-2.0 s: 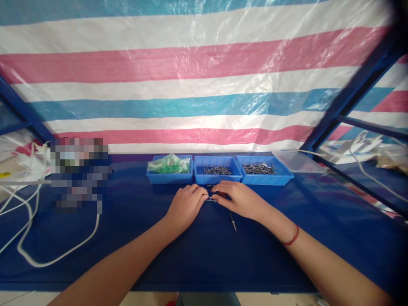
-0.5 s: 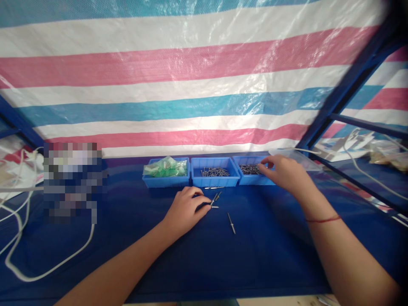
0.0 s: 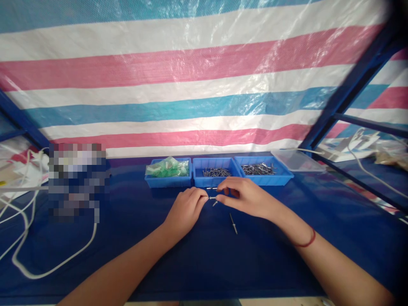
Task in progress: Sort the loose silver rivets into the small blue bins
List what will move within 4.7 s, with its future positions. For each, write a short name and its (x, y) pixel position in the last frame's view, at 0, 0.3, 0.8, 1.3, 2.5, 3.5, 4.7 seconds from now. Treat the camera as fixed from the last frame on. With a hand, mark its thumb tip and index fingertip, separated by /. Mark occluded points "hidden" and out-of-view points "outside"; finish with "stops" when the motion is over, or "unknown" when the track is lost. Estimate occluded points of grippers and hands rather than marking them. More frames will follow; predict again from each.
silver rivet: (233, 224) (233, 224) (233, 224) (233, 224) (213, 191) (238, 164) hidden
silver rivet: (215, 203) (215, 203) (215, 203) (215, 203) (215, 203) (215, 203) (212, 187)
left hand: (206, 199)/(208, 201) (207, 197)/(207, 188) (207, 197)/(207, 186) (228, 231)/(242, 223) (208, 196)/(209, 196) (217, 209)/(220, 203) (209, 196)/(207, 194)
right hand: (219, 197)/(219, 197) (214, 202)/(214, 205) (214, 199)/(216, 199) (260, 160)/(264, 163) (218, 195)/(216, 197) (244, 170)/(239, 171) (212, 189)/(215, 195)

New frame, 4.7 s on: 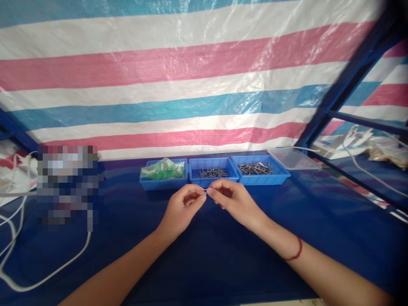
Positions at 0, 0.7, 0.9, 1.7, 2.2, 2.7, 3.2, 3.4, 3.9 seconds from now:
silver rivet: (206, 191) (207, 192) (246, 158) hidden hidden hidden hidden hidden hidden
silver rivet: hidden hidden (216, 195) (208, 199) (207, 194) (207, 191) hidden hidden hidden
silver rivet: hidden hidden hidden hidden hidden hidden (214, 190) (214, 190) (210, 198)
left hand: (205, 198)/(203, 196) (203, 197)/(201, 184) (211, 205)/(216, 197) (201, 202)/(204, 200) (203, 199)/(206, 202) (203, 196)/(204, 200) (206, 201)/(208, 193) (207, 205)/(213, 193) (203, 202)/(206, 203)
right hand: (208, 191)/(211, 198) (214, 193)/(210, 197) (248, 164)/(245, 165) (218, 202)/(215, 201) (211, 195)/(210, 198) (212, 193)/(209, 196) (255, 161)/(256, 162) (237, 177)/(232, 180) (219, 196)/(214, 196)

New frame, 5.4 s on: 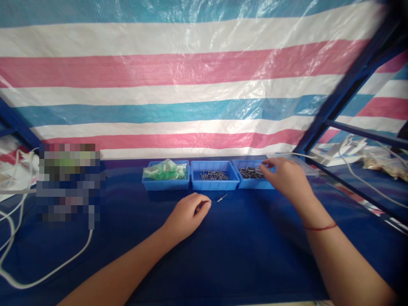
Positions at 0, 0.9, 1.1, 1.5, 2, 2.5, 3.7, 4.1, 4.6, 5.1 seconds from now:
silver rivet: (222, 198) (207, 201) (208, 195) (207, 200) (221, 173) hidden hidden hidden hidden hidden
small blue plastic bin: (166, 178) (166, 178) (166, 178) (166, 178) (166, 178) (166, 178) (166, 178) (166, 180) (168, 217) (207, 217)
bunch of small green plastic bags: (166, 171) (166, 171) (166, 171) (166, 171) (166, 171) (166, 171) (166, 171) (168, 171) (167, 206) (192, 207)
left hand: (209, 205)/(212, 206) (207, 202)/(207, 211) (206, 202)/(206, 206) (210, 205)/(209, 209) (203, 198)/(206, 200) (207, 204)/(198, 218) (189, 197)/(188, 201) (160, 191)/(164, 183) (163, 241)/(164, 206) (193, 244)/(174, 193)
right hand: (262, 166)/(264, 167) (213, 203)/(206, 200) (212, 193)/(214, 191) (210, 198)/(207, 199) (232, 178)/(227, 179) (265, 163)/(267, 168) (208, 207)/(218, 215) (208, 203)/(211, 204) (187, 250)/(191, 197) (216, 237)/(219, 191)

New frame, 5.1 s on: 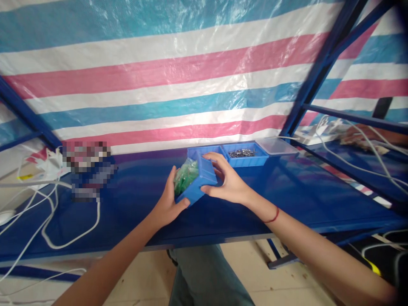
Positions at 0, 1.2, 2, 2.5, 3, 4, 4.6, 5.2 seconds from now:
small blue plastic bin: (196, 180) (229, 153) (162, 161) (165, 159) stops
small blue plastic bin: (207, 154) (207, 154) (207, 154) (207, 154) (207, 154) (215, 157) (185, 164) (211, 142)
bunch of small green plastic bags: (186, 177) (211, 185) (197, 189) (198, 193) (207, 189) (208, 183) stops
bunch of thin silver rivets: (204, 158) (204, 158) (204, 158) (204, 158) (204, 158) (204, 169) (199, 180) (195, 189)
left hand: (187, 198)/(172, 167) (206, 190)/(206, 181) (160, 169)/(164, 167) (181, 176)/(182, 165) (194, 190)/(197, 182) (199, 181)/(192, 164) (200, 199)/(195, 172) (198, 196)/(195, 176)
right hand: (202, 190)/(203, 160) (228, 169)/(215, 145) (194, 213)/(188, 182) (203, 201)/(200, 178) (221, 178)/(220, 168) (222, 161)/(235, 131) (186, 182)/(173, 160) (212, 156)/(200, 131)

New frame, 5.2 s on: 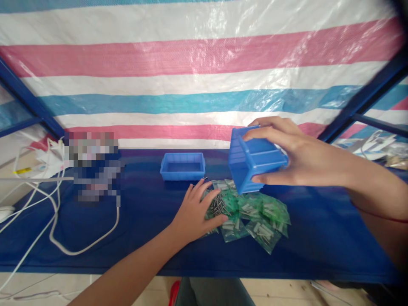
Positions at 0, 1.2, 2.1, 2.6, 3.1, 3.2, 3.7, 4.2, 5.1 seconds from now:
small blue plastic bin: (255, 159) (224, 167) stops
small blue plastic bin: (276, 167) (276, 167) (276, 167) (276, 167) (294, 162) (298, 161) (242, 177) (236, 180) (254, 169)
bunch of shiny silver rivets: (273, 166) (273, 166) (273, 166) (273, 166) (290, 161) (294, 160) (234, 184) (226, 190) (224, 198)
left hand: (225, 219)/(220, 192) (191, 176)/(194, 172) (195, 177)/(200, 172) (211, 193)/(213, 190) (198, 186)/(198, 170) (204, 196)/(203, 176) (226, 222)/(207, 180) (224, 219)/(213, 186) (223, 217)/(219, 193)
right hand: (255, 178)/(243, 143) (242, 176)/(233, 172) (242, 177)/(235, 165) (285, 161)/(288, 154) unknown

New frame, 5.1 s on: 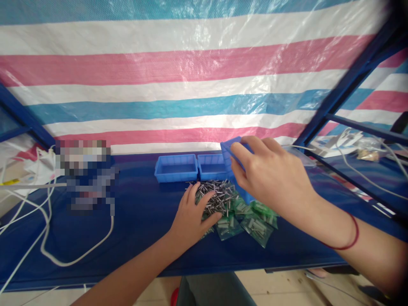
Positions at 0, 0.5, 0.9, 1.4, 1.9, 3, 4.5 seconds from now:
small blue plastic bin: (241, 167) (274, 140) (259, 162) (262, 164) stops
bunch of small green plastic bags: (241, 219) (241, 219) (241, 219) (241, 219) (237, 208) (228, 207) (229, 208)
bunch of shiny silver rivets: (218, 197) (217, 198) (217, 198) (217, 198) (217, 199) (226, 206) (215, 202)
small green bag of metal parts: hidden hidden hidden hidden hidden (225, 187) (213, 176)
left hand: (218, 215)/(213, 192) (201, 185)/(197, 167) (175, 171)/(172, 164) (170, 169)/(167, 159) (199, 210)/(193, 187) (212, 212)/(208, 190) (203, 176)/(205, 175)
right hand: (241, 159)/(239, 158) (295, 128)/(297, 123) (280, 161)/(279, 157) (278, 158)/(284, 151) (248, 222)/(238, 199) (245, 222)/(241, 191) (225, 173)/(221, 173)

